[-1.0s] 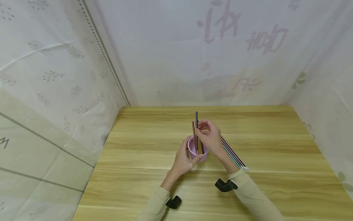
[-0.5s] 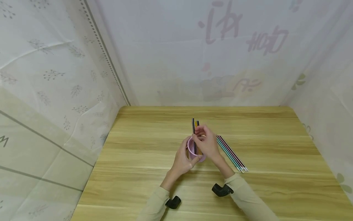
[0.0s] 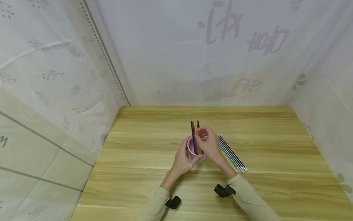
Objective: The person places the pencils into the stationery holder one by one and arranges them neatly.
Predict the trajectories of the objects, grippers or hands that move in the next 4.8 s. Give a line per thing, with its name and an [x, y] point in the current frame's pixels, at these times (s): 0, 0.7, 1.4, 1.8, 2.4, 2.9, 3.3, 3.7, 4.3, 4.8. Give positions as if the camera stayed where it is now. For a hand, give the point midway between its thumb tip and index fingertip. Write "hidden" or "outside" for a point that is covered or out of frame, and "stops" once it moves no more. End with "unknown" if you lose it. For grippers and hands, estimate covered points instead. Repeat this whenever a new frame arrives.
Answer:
yellow and black striped pencil: [233, 152] [233, 152] [233, 152] [233, 152] [235, 152] [236, 151] [236, 145] [231, 137] [224, 128] [214, 121]
right hand: [193, 134] [209, 129] [224, 134] [227, 140] [229, 146] [230, 146] [231, 140] [227, 133] [221, 123] [212, 117]

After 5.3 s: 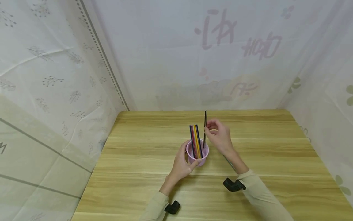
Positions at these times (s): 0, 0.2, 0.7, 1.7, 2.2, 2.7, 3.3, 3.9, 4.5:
yellow and black striped pencil: [205, 130] [202, 135] [198, 141] stops
red striped pencil: [230, 157] [230, 157] [230, 157] [230, 157] [230, 157] [232, 157] [232, 157] [230, 151] [218, 139]
right hand: [203, 127] [199, 131] [196, 138] [218, 139] [222, 146] [224, 149] [225, 151] [222, 143] [214, 131]

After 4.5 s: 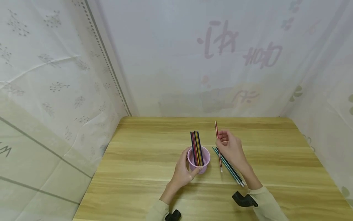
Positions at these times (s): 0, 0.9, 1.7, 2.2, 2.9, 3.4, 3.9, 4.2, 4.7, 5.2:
red striped pencil: [218, 146] [202, 136] [196, 147] stops
black and silver striped pencil: [230, 166] [230, 166] [230, 166] [230, 166] [230, 166] [230, 166] [230, 166] [233, 165] [234, 164] [231, 154]
right hand: [215, 138] [199, 130] [193, 144] [196, 145] [216, 142] [224, 150] [225, 157] [225, 159] [226, 159] [227, 148]

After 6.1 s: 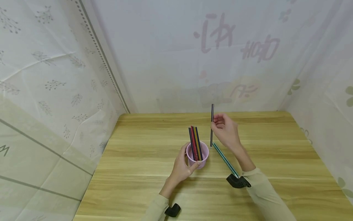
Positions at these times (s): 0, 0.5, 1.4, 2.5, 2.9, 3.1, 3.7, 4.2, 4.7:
black and silver striped pencil: [212, 126] [202, 131] [201, 141] stops
teal striped pencil: [227, 161] [227, 161] [227, 161] [227, 161] [227, 161] [229, 161] [230, 160] [225, 152] [219, 144]
right hand: [210, 121] [199, 127] [203, 136] [217, 145] [218, 149] [219, 151] [220, 150] [218, 141] [214, 133]

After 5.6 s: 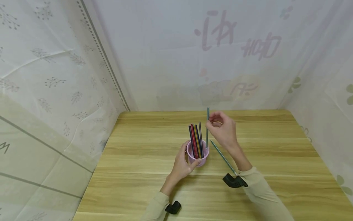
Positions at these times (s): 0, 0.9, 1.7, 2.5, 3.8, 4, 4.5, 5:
teal striped pencil: [207, 129] [193, 139] [189, 141] stops
teal striped pencil: [224, 158] [224, 158] [224, 158] [224, 158] [223, 157] [224, 155] [223, 146] [219, 137]
right hand: [205, 120] [189, 135] [201, 134] [215, 138] [218, 152] [217, 150] [217, 141] [215, 132]

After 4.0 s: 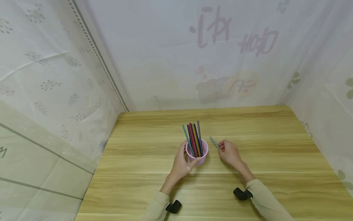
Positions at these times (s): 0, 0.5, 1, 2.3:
teal striped pencil: [223, 153] [222, 145] [217, 136] [200, 132]
right hand: [217, 149] [216, 139] [213, 131] [196, 128]

